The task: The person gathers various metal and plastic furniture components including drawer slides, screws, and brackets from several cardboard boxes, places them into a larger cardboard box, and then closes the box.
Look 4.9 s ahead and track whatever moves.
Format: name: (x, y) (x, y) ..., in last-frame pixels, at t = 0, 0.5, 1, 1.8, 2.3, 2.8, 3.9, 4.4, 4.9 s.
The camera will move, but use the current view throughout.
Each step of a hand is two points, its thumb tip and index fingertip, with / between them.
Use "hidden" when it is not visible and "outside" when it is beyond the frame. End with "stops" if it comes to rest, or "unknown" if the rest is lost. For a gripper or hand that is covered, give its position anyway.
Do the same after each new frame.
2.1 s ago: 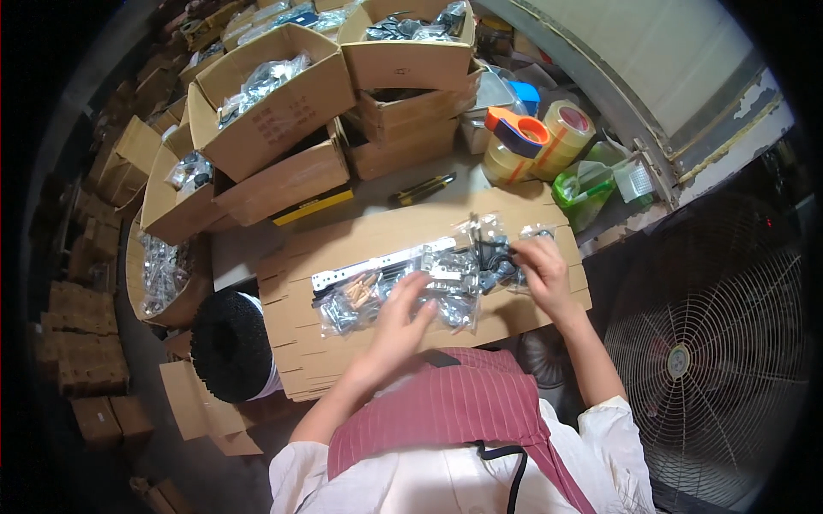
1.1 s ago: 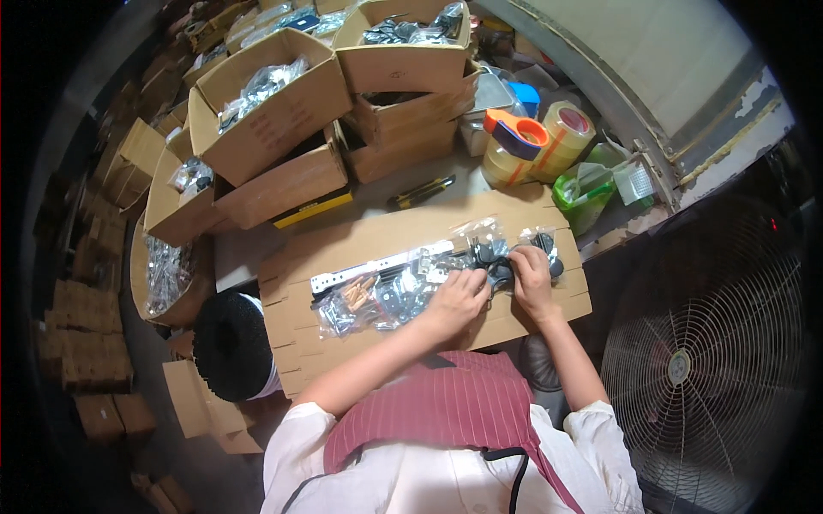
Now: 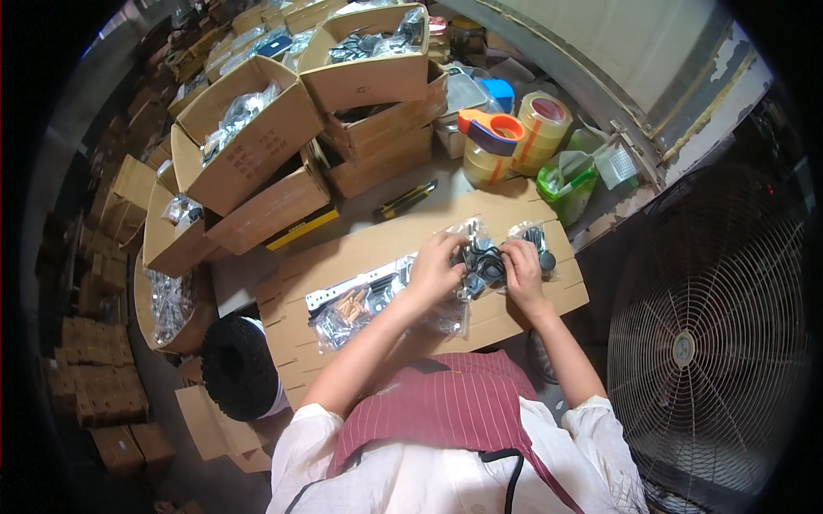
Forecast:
left hand: (461, 268)/(464, 241) (464, 259)/(463, 233) (454, 258)/(459, 245) (448, 250)/(450, 233) (406, 262)/(409, 258) (395, 351)/(406, 337) (380, 376)/(387, 343) (375, 373)/(385, 348) (383, 369)/(389, 349)
right hand: (506, 256)/(504, 251) (507, 253)/(507, 249) (496, 264)/(497, 255) (495, 270)/(496, 258) (494, 268)/(494, 256) (493, 270)/(491, 257) (498, 263)/(495, 252) (497, 263)/(495, 252) (493, 258)/(494, 250)

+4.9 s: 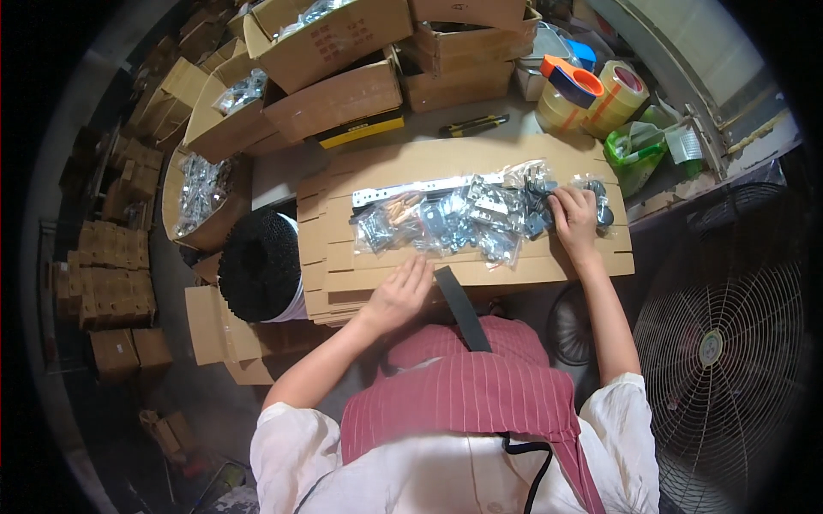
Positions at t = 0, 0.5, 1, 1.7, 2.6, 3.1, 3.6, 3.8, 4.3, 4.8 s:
bag of black caster wheels: (566, 207) (560, 211) (552, 205) (552, 207) (551, 204) (545, 192) stops
left hand: (417, 286)/(429, 266) (405, 287)/(415, 275) (408, 265)/(404, 266) (422, 199)/(418, 165) (435, 194)/(443, 147) (449, 193)/(439, 136) (457, 216)/(422, 149) (460, 213)/(427, 154) (393, 191)/(389, 174) (399, 186)/(390, 167)
right hand: (554, 199)/(557, 192) (543, 219)/(543, 209) (537, 240)/(542, 206) (535, 258)/(528, 226) (510, 232)/(519, 213) (499, 190)/(512, 148) (507, 198)/(501, 175) (492, 208)/(480, 194) (475, 207)/(473, 199) (467, 206)/(467, 197)

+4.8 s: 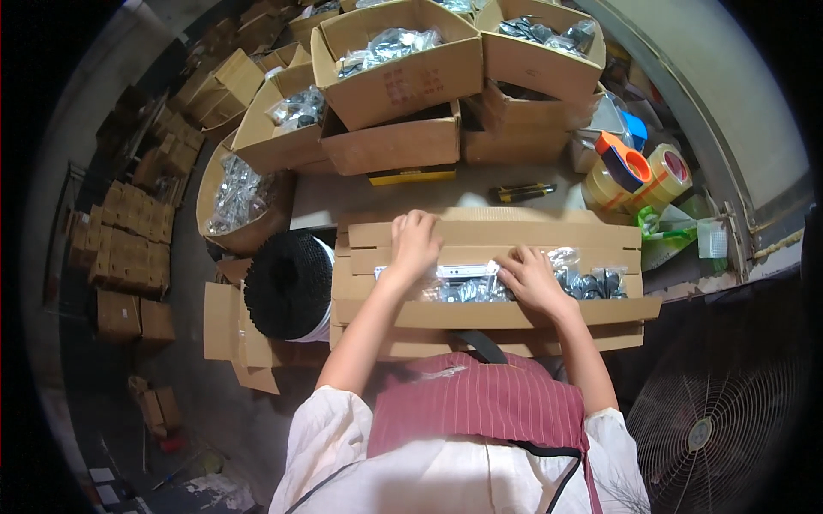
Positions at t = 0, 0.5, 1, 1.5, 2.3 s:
left hand: (440, 240)/(434, 219) (442, 246)/(437, 228) (444, 241)/(440, 231) (440, 291)/(438, 278) (448, 317)/(443, 278)
right hand: (502, 274)/(503, 264) (505, 273)/(506, 275) (509, 268)/(511, 276) (516, 306)/(509, 294) (534, 314)/(556, 276)

